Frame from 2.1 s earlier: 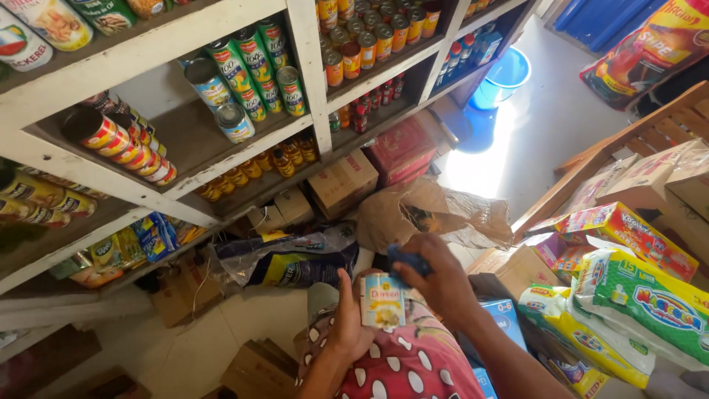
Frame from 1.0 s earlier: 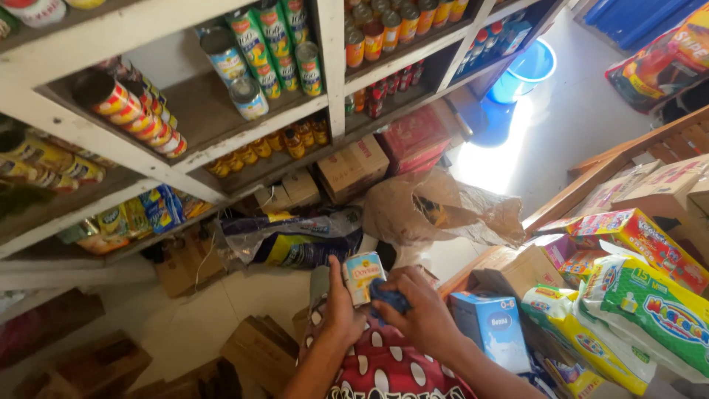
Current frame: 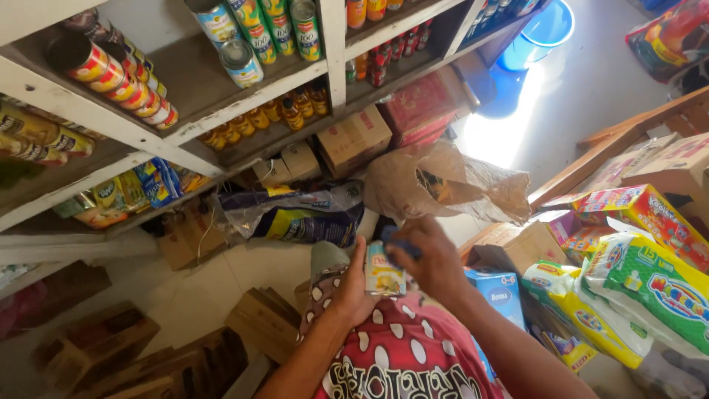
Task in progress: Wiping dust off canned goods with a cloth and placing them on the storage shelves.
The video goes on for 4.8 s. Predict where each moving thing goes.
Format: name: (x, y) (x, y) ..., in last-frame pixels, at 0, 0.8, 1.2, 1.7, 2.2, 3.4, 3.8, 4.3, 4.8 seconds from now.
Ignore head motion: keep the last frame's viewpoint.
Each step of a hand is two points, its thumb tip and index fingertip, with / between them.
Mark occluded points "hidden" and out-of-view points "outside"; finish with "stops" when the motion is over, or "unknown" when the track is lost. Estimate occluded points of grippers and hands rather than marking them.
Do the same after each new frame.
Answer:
Doreen milk can: (384, 269) (364, 254) (370, 241) (371, 221) (383, 243) (386, 245) (384, 242) (393, 258) (390, 252)
blue cloth: (401, 247) (435, 248) (395, 241) (388, 237) (402, 244) (412, 257) (403, 263) (428, 220) (420, 240)
left hand: (359, 241)/(391, 250) (353, 244)/(361, 239) (368, 227)/(379, 221) (357, 204)/(376, 210) (369, 219)/(384, 235) (365, 224)/(388, 227) (364, 224)/(387, 225) (372, 229)/(401, 230) (369, 228)/(397, 233)
right hand: (388, 257)/(391, 243) (451, 234)/(440, 216) (383, 258)/(387, 243) (386, 245)/(384, 226) (404, 257)/(399, 239) (401, 262)/(409, 242) (400, 267)/(401, 246) (420, 231)/(426, 215) (406, 251)/(416, 234)

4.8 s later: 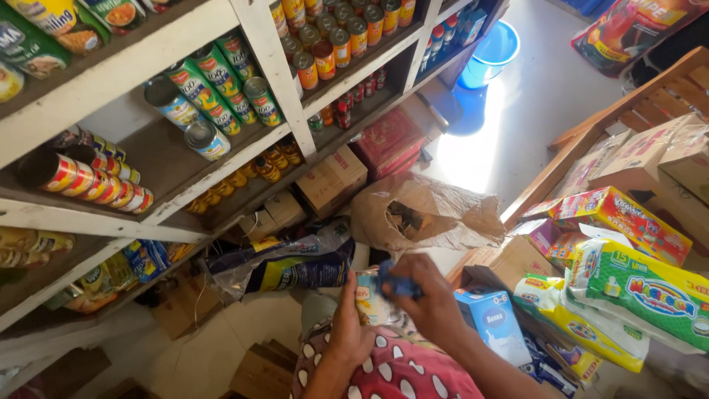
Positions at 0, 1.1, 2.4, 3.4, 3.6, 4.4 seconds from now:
blue cloth: (397, 284) (404, 288) (399, 285) (376, 326) (393, 282) (385, 283)
left hand: (350, 276)/(378, 276) (355, 282)/(377, 281) (353, 286)/(371, 287) (348, 284)/(369, 294) (351, 285)/(374, 289) (348, 287)/(374, 287)
right hand: (385, 297)/(392, 279) (397, 293)/(402, 279) (393, 291)/(396, 282) (371, 337)/(376, 326) (383, 304)/(385, 293) (373, 298)/(383, 288)

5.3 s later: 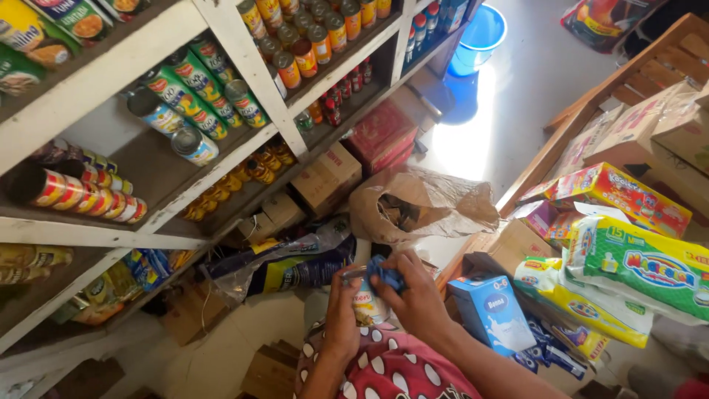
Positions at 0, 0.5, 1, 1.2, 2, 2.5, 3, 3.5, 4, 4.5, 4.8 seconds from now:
Doreen milk can: (366, 298) (361, 296) (364, 288) (356, 290) (378, 287) (372, 297) (373, 283) (364, 294) (368, 303) (366, 292) (370, 303)
blue cloth: (384, 275) (386, 282) (381, 279) (372, 303) (410, 249) (383, 276) (407, 245) (375, 278) (369, 288) (365, 321) (372, 288)
left hand: (353, 288)/(359, 269) (345, 286)/(353, 268) (350, 273)/(371, 270) (339, 273)/(363, 273) (354, 272)/(378, 268) (355, 275)/(379, 276) (351, 270)/(376, 269) (350, 275)/(368, 267) (352, 275)/(374, 286) (348, 273)/(373, 286) (354, 274)/(371, 286)
right hand: (376, 284)/(384, 273) (376, 290)/(384, 278) (374, 292)/(378, 275) (371, 313)/(370, 294) (402, 247)/(406, 227) (380, 295)/(381, 278) (408, 236)/(403, 223) (357, 307)/(366, 273) (365, 303)/(365, 300) (365, 322)/(364, 311) (372, 299)/(372, 293)

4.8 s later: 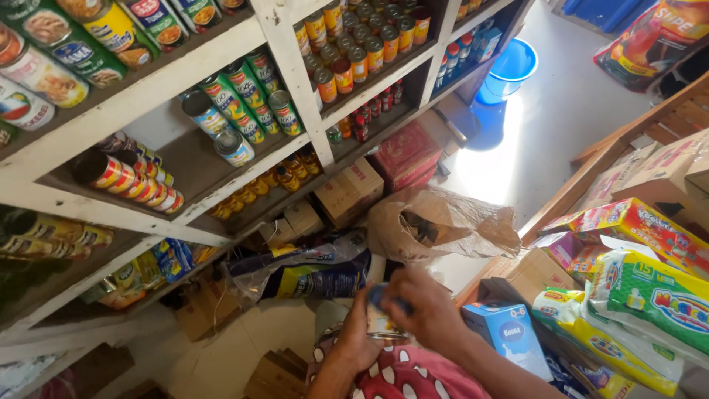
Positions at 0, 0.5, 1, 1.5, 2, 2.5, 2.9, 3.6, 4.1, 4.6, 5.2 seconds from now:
Doreen milk can: (382, 316) (377, 308) (381, 313) (387, 308) (389, 314) (382, 318) (379, 313) (375, 330) (356, 325) (357, 344) (349, 325)
blue cloth: (388, 299) (382, 332) (398, 306) (384, 333) (418, 291) (405, 313) (423, 314) (416, 290) (445, 330) (442, 333) (430, 309)
left hand: (369, 287)/(384, 300) (365, 291)/(387, 303) (368, 285)/(390, 292) (368, 290)/(390, 302) (374, 290)/(394, 292) (371, 293)/(392, 300) (358, 286)/(387, 293) (355, 306)/(386, 292) (329, 302)/(362, 283) (347, 317)/(375, 303) (330, 291)/(371, 290)
right hand: (387, 310)/(387, 304) (381, 335)/(382, 324) (395, 315)/(400, 293) (386, 337)/(391, 322) (440, 276)/(425, 276) (402, 305)/(408, 297) (426, 291)/(417, 293) (444, 282)/(423, 277) (499, 269)/(466, 279) (461, 324)/(450, 315) (457, 290)/(439, 296)

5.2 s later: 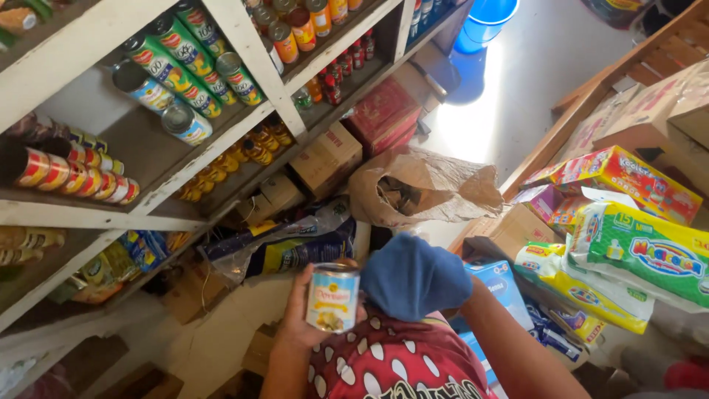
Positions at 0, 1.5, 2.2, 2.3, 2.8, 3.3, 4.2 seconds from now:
Doreen milk can: (332, 298) (312, 281) (326, 279) (328, 280) (345, 292) (337, 297) (356, 293)
blue cloth: (415, 278) (417, 277) (396, 267) (402, 266) (399, 307) (407, 296) (359, 269)
left hand: (311, 264)/(354, 262) (286, 257)/(330, 250) (304, 251)/(336, 260) (308, 254)/(340, 263) (329, 265)/(357, 278) (316, 266)/(359, 273) (337, 266)/(363, 265)
right hand: (444, 258)/(426, 264) (418, 251)/(394, 255) (434, 263)/(426, 260) (440, 262)/(435, 244) (434, 340)/(438, 341) (424, 271)/(418, 272) (354, 285)/(362, 254)

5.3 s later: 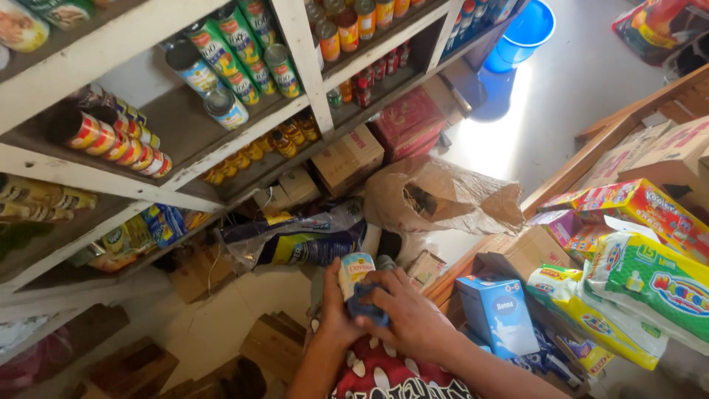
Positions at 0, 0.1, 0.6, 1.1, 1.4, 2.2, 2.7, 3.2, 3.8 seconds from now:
Doreen milk can: (358, 277) (360, 277) (366, 286) (379, 293) (372, 296) (376, 288) (366, 290) (376, 282) (371, 274)
blue cloth: (367, 305) (371, 304) (374, 290) (385, 257) (379, 282) (400, 270) (381, 282) (409, 255) (382, 314)
left hand: (338, 264)/(367, 269) (341, 262)/(368, 268) (350, 263)/(376, 266) (362, 266)/(381, 267) (360, 274)/(373, 268) (353, 266)/(373, 267) (354, 261)/(375, 274) (359, 263)/(383, 263) (356, 266)/(376, 268)
right hand: (362, 316)/(365, 302) (364, 301)/(367, 292) (363, 287)/(366, 282) (371, 259)/(378, 256) (367, 277)/(375, 268) (389, 261)/(397, 249) (367, 299)/(365, 285) (404, 252)/(403, 226) (379, 304)/(367, 285)

